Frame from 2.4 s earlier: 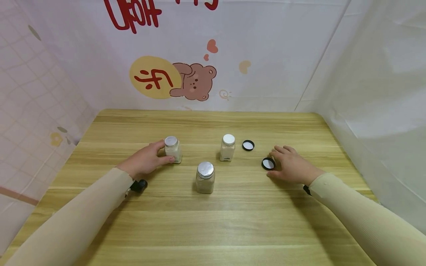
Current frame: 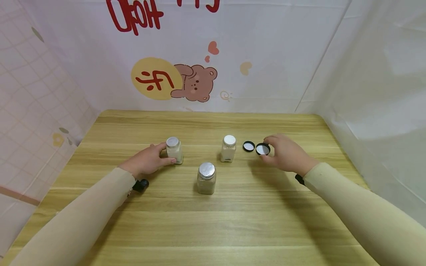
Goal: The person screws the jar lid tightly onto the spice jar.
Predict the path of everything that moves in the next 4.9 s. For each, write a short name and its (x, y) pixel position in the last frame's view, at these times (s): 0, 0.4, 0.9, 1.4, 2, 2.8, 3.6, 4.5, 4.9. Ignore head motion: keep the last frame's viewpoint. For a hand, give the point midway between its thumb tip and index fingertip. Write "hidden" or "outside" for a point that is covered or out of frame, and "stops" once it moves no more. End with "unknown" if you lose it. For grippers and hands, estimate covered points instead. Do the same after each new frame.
black jar lid with white liner: (263, 149) (250, 139) (226, 132) (203, 132) (189, 136) (185, 142) (183, 139) (177, 138) (174, 139)
right hand: (264, 153) (252, 144) (228, 137) (206, 136) (193, 140) (188, 145) (186, 143) (177, 143) (174, 143)

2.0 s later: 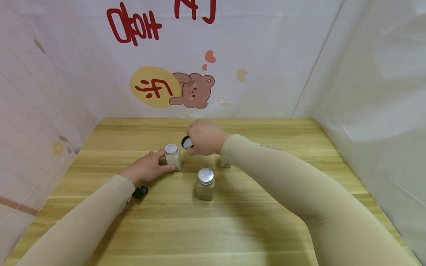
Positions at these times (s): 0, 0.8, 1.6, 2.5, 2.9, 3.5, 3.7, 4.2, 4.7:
black jar lid with white liner: (188, 143) (184, 148) (182, 146) (176, 145) (173, 146) stops
right hand: (192, 146) (187, 151) (184, 150) (176, 149) (173, 149) (172, 151) stops

